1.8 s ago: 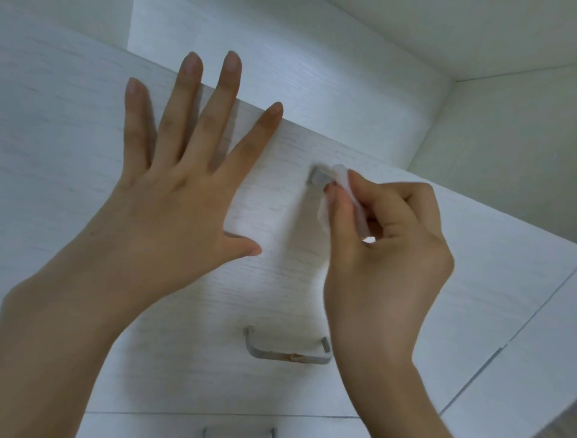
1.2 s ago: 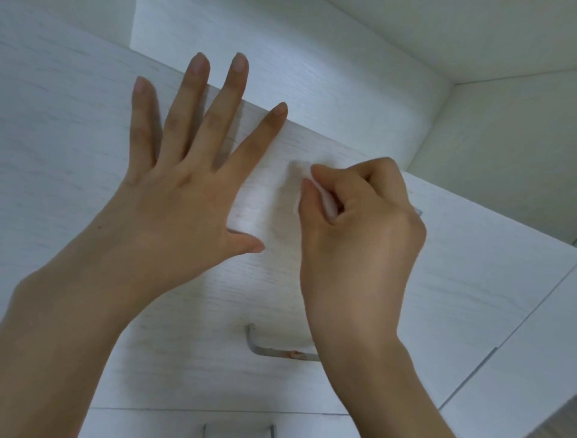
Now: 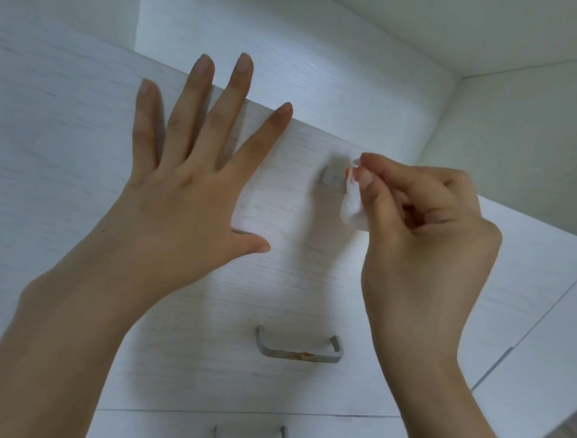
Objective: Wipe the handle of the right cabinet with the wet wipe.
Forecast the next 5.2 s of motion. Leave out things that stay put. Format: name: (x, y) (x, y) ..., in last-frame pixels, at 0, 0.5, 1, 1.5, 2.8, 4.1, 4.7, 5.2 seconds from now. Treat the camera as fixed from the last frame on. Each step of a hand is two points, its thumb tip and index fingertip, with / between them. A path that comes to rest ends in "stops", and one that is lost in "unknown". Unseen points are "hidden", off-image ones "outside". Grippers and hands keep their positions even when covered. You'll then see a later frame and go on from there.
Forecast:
crumpled white wet wipe: (352, 200) (406, 218) (410, 200) (380, 211) (355, 189) (392, 307) (346, 351) (340, 370)
left hand: (276, 250)/(277, 101) (273, 243)/(275, 103) (270, 244)/(273, 105) (270, 244)/(274, 104) (262, 245)/(269, 104) (238, 322)/(250, 239) (240, 342)/(237, 270) (242, 340)/(239, 269)
right hand: (360, 169)/(361, 149) (388, 198)/(391, 179) (390, 176)/(408, 156) (374, 193)/(381, 184) (340, 168)/(339, 164) (402, 284)/(402, 287) (348, 339)/(350, 330) (348, 359)/(349, 349)

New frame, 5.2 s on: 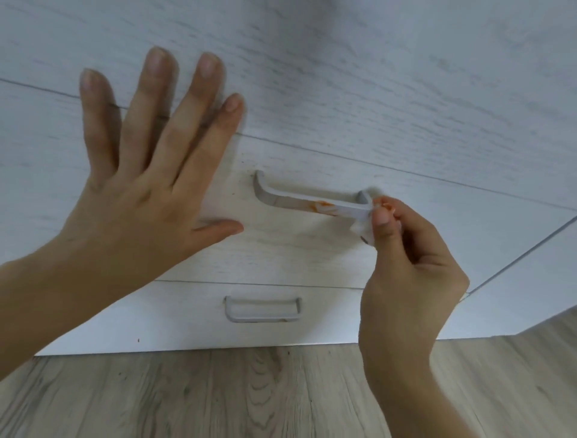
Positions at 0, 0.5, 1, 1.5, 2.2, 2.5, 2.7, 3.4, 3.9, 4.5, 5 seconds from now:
crumpled white wet wipe: (368, 226) (362, 225) (369, 228) (332, 226) (314, 219) (312, 223) (300, 223) (309, 221) (308, 219) (287, 215) (291, 201)
left hand: (240, 204)/(215, 79) (246, 226)/(228, 138) (247, 227)/(231, 141) stops
right hand: (380, 213)/(383, 199) (343, 220)/(361, 204) (365, 207)/(385, 206) (339, 209)/(356, 194) (318, 209)/(336, 189) (312, 211)/(330, 187) (303, 212)/(320, 193) (307, 208)/(335, 185) (307, 212)/(328, 184) (289, 202)/(313, 178) (280, 196)/(298, 172)

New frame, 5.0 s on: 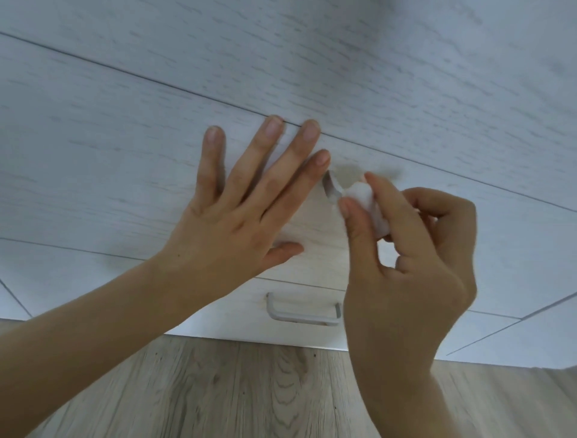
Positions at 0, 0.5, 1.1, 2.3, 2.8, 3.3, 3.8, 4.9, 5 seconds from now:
crumpled white wet wipe: (364, 204) (390, 218) (353, 194) (395, 274) (342, 335) (342, 326) (338, 330) (326, 330) (331, 332)
left hand: (300, 224)/(310, 137) (287, 225)/(292, 144) (293, 221)/(281, 134) (249, 287)/(253, 231) (255, 312)/(257, 265) (252, 318)/(262, 276) (251, 317)/(263, 278) (240, 313)/(259, 280) (239, 315)/(258, 281)
right hand: (353, 198)/(375, 175) (380, 200)/(398, 187) (338, 171)/(342, 177) (402, 264)/(406, 255) (350, 324)/(352, 312) (350, 315)/(351, 308) (343, 322)/(342, 321) (327, 325)/(331, 323) (332, 326)/(337, 325)

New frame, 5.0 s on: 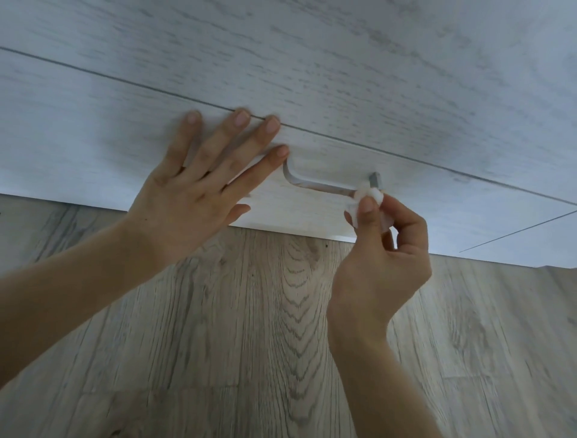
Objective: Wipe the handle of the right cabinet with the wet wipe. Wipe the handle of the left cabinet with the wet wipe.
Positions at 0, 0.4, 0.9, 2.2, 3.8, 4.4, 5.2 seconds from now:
crumpled white wet wipe: (366, 202) (366, 207) (374, 206) (301, 193) (286, 170) (345, 191) hidden
left hand: (246, 191)/(271, 136) (242, 190)/(271, 136) (244, 192)/(272, 138) (235, 187)/(256, 131) (209, 178)/(230, 123) (205, 182)/(234, 120) unknown
right hand: (369, 194)/(376, 193) (367, 195)/(372, 196) (376, 194)/(386, 196) (294, 186)/(300, 180) (277, 156)/(287, 164) (332, 167)/(351, 171) unknown

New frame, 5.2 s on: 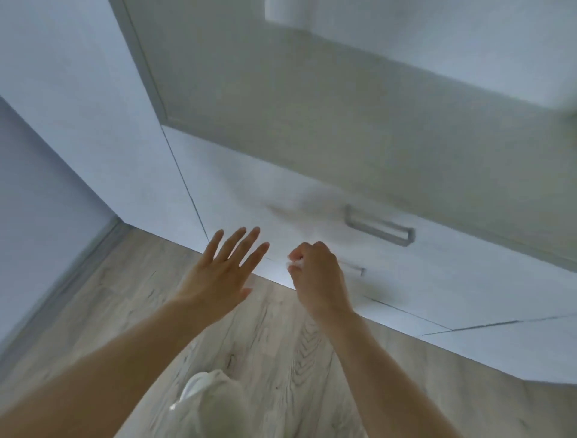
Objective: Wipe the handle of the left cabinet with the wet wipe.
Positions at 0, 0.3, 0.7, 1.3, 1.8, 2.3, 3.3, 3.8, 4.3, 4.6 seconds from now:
crumpled white wet wipe: (296, 265) (331, 146) outside outside outside outside outside outside outside outside
left hand: (257, 281)/(267, 236) (195, 152)/(196, 19) outside outside outside outside outside outside outside outside
right hand: (297, 257)/(291, 252) (333, 131)/(322, 134) outside outside outside outside outside outside outside outside

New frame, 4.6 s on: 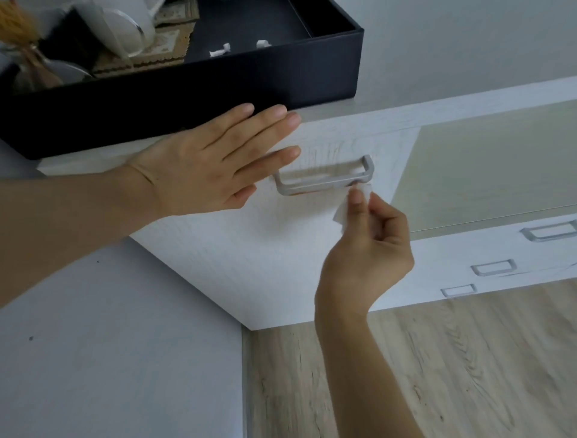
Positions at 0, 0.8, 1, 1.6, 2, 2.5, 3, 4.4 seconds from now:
crumpled white wet wipe: (353, 206) (340, 204) (340, 204) (344, 197) (301, 208) (329, 202) (336, 188) (281, 200)
left hand: (262, 170)/(299, 127) (258, 174)/(288, 134) unknown
right hand: (360, 191)/(363, 194) (336, 192)/(342, 191) (344, 191)/(351, 187) (352, 187)/(359, 188) (308, 200)/(315, 194) (335, 187)/(345, 170) (339, 173)/(350, 161) (284, 195)/(290, 190)

